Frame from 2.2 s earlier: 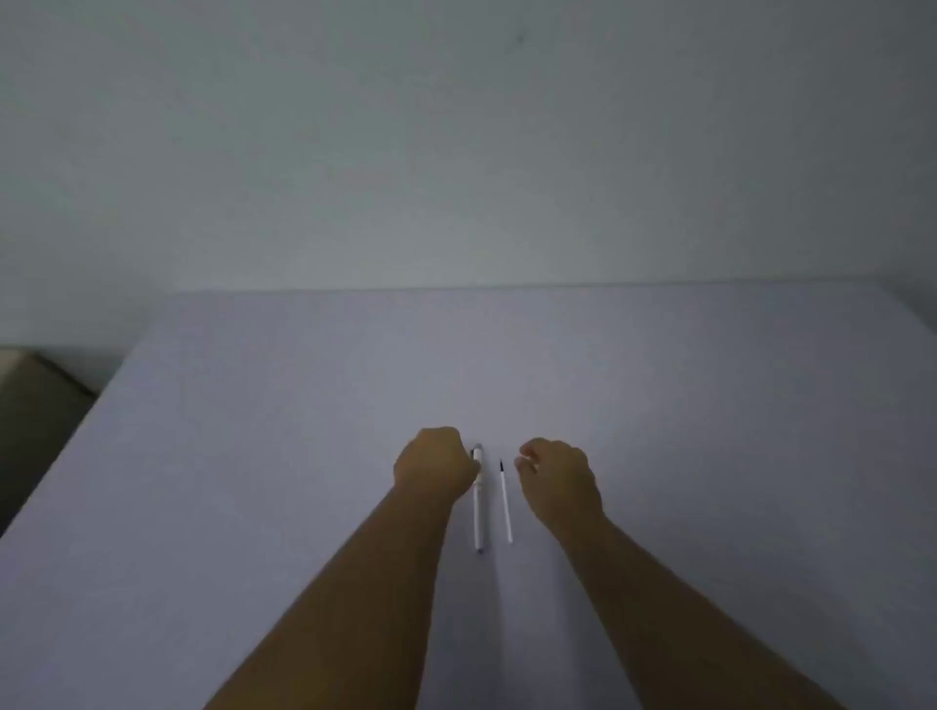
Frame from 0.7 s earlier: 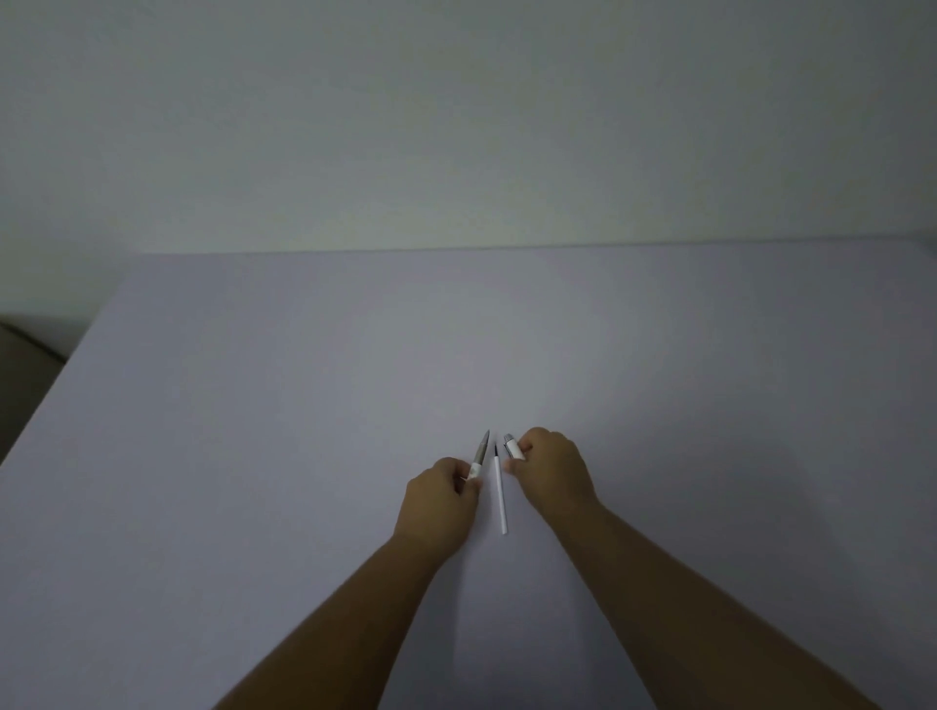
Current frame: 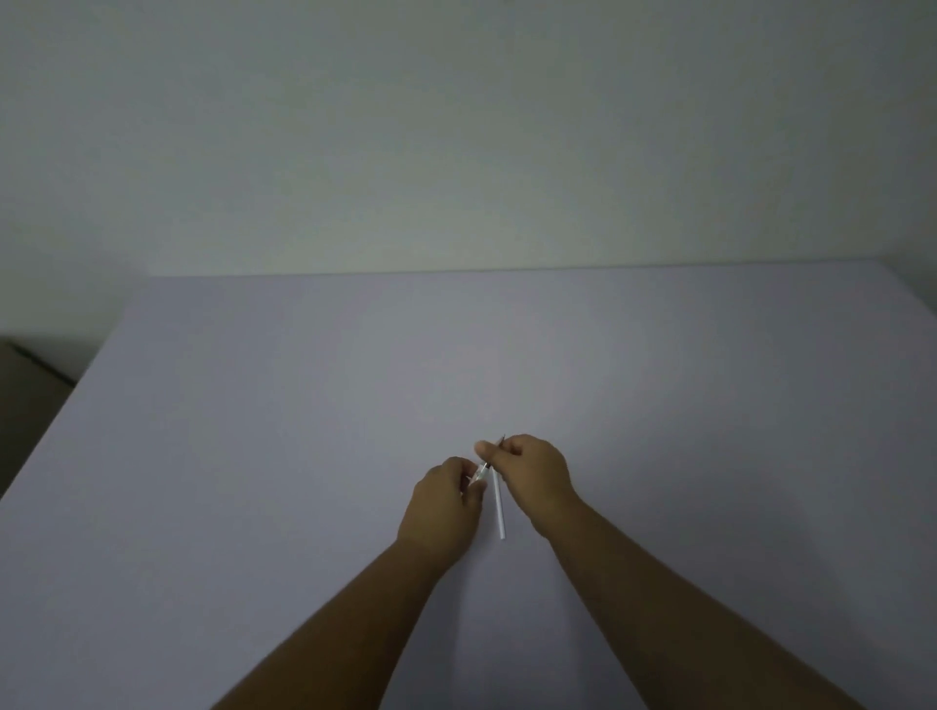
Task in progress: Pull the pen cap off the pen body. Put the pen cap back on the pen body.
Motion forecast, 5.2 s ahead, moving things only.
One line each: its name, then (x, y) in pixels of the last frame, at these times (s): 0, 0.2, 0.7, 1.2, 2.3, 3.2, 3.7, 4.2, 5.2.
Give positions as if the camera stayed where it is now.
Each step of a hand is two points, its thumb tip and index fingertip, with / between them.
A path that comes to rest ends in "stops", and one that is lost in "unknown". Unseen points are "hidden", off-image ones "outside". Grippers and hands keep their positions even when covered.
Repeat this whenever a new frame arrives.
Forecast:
white pen body: (467, 492) (470, 487) (463, 489) (462, 492) (459, 503) (455, 504) (447, 520) (451, 523) (458, 522)
silver pen grip tip: (493, 452) (497, 445) (496, 450) (496, 454) (494, 464) (504, 442) (518, 501) (521, 503) (526, 507)
clear refill with dark ink: hidden hidden hidden hidden hidden (484, 470) (477, 484) (480, 491) (555, 505)
left hand: (476, 470)/(475, 475) (473, 471)/(491, 493) (468, 467)/(478, 495) (467, 471)/(476, 498) (465, 482)/(471, 504) (468, 482)/(487, 472) (460, 496)/(479, 492) (464, 503)/(480, 498) (468, 513)/(480, 510)
right hand: (478, 439)/(493, 473) (486, 439)/(481, 451) (483, 441)/(481, 452) (487, 441)/(482, 439) (491, 456)/(483, 449) (504, 438)/(497, 424) (524, 503)/(524, 502) (529, 487)/(531, 496) (548, 477)/(551, 491)

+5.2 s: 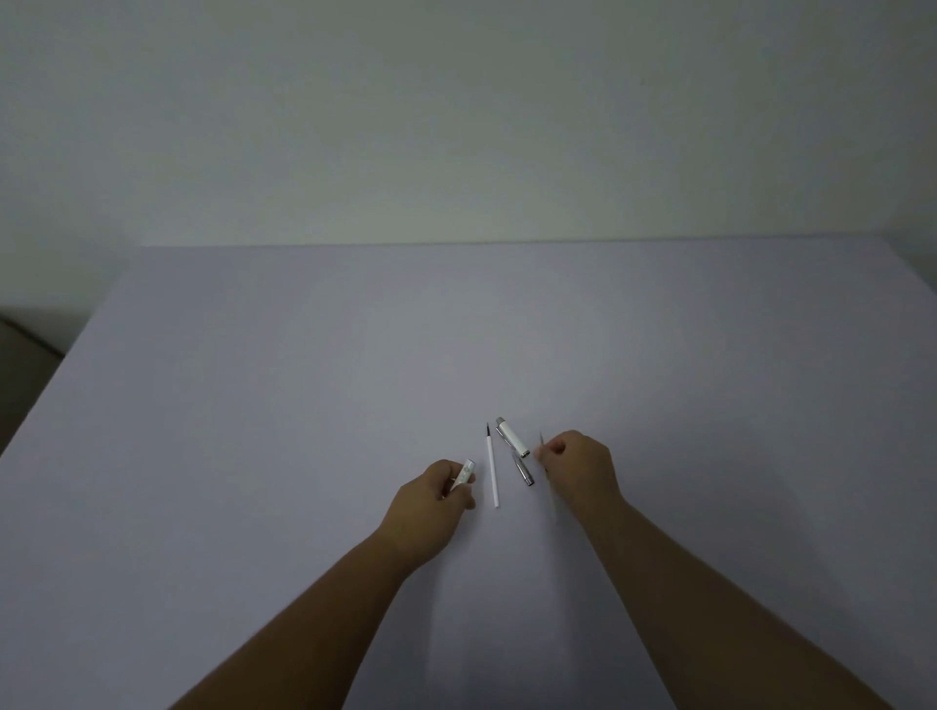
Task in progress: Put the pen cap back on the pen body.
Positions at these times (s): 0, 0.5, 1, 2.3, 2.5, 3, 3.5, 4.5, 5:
white pen body: (452, 489) (454, 481) (450, 480) (460, 484) (466, 484) (453, 484) (455, 483) (465, 475) (466, 472)
silver pen grip tip: (523, 470) (523, 470) (523, 470) (523, 470) (523, 470) (517, 436) (512, 404) (487, 426) (488, 422)
white ink refill: (492, 467) (492, 467) (492, 467) (484, 443) (483, 454) (466, 455) (470, 456) hidden hidden
left hand: (462, 480)/(474, 478) (469, 475)/(473, 472) (463, 471)/(463, 467) (474, 476)/(476, 472) (479, 476)/(482, 474) (463, 477)/(470, 446) (465, 479)/(474, 450) (474, 464)/(476, 465) (473, 462)/(476, 460)
right hand: (542, 448)/(545, 461) (543, 446)/(545, 457) (508, 432)/(512, 442) (485, 428)/(491, 444) (484, 429)/(492, 442) (518, 456)/(525, 452) (512, 404)/(509, 402) (473, 424)/(482, 435) (473, 413)/(484, 433)

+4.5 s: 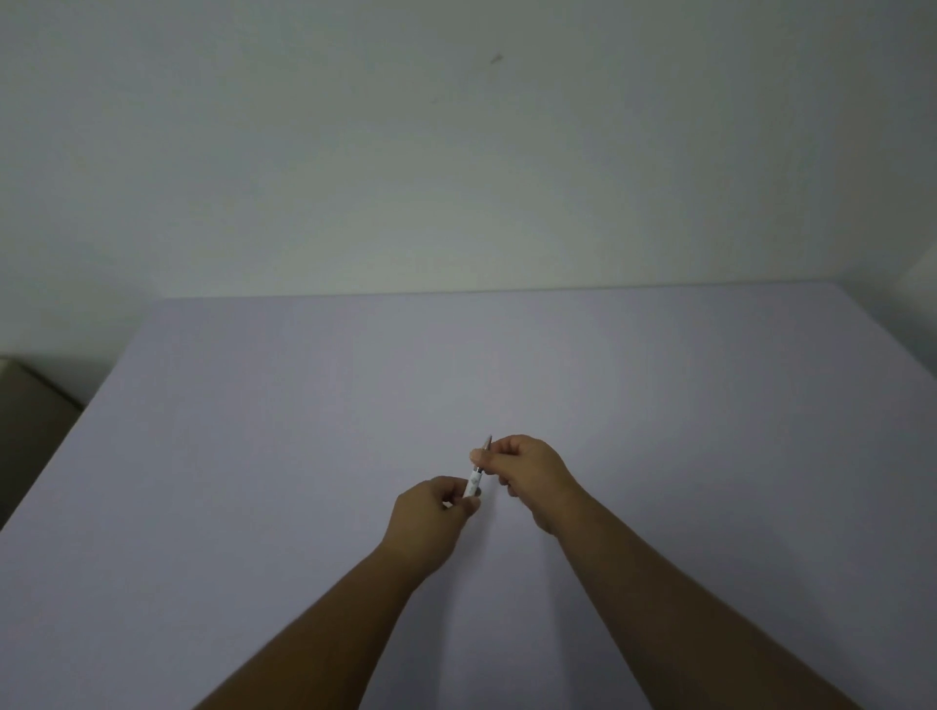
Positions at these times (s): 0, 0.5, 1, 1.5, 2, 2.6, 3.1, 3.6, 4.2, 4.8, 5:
white pen cap: (509, 469) (509, 469) (509, 469) (509, 469) (509, 469) (509, 469) (509, 469) (502, 457) (494, 415) (483, 453) (479, 451)
white pen body: (466, 499) (466, 496) (470, 493) (478, 492) (484, 491) (486, 487) (481, 485) (462, 501) (468, 505) stops
silver pen grip tip: (485, 452) (486, 448) (491, 447) (501, 449) (505, 453) (508, 448) (504, 445) (475, 452) (481, 456) hidden hidden
left hand: (474, 488)/(475, 490) (473, 486)/(475, 485) (477, 485)/(479, 487) (486, 488)/(489, 490) (492, 486)/(493, 492) (495, 481)/(494, 486) (488, 480)/(486, 482) (474, 490)/(472, 491) (478, 494)/(476, 496) (483, 498)/(481, 505) (482, 494)/(476, 489)
right hand: (472, 451)/(480, 461) (472, 440)/(482, 459) (478, 438)/(478, 452) (481, 434)/(497, 458) (486, 439)/(496, 461) (487, 436)/(502, 460) (488, 440)/(494, 452) (502, 453)/(511, 460) (488, 409)/(488, 413) (474, 450)/(475, 456) (505, 434)/(502, 457)

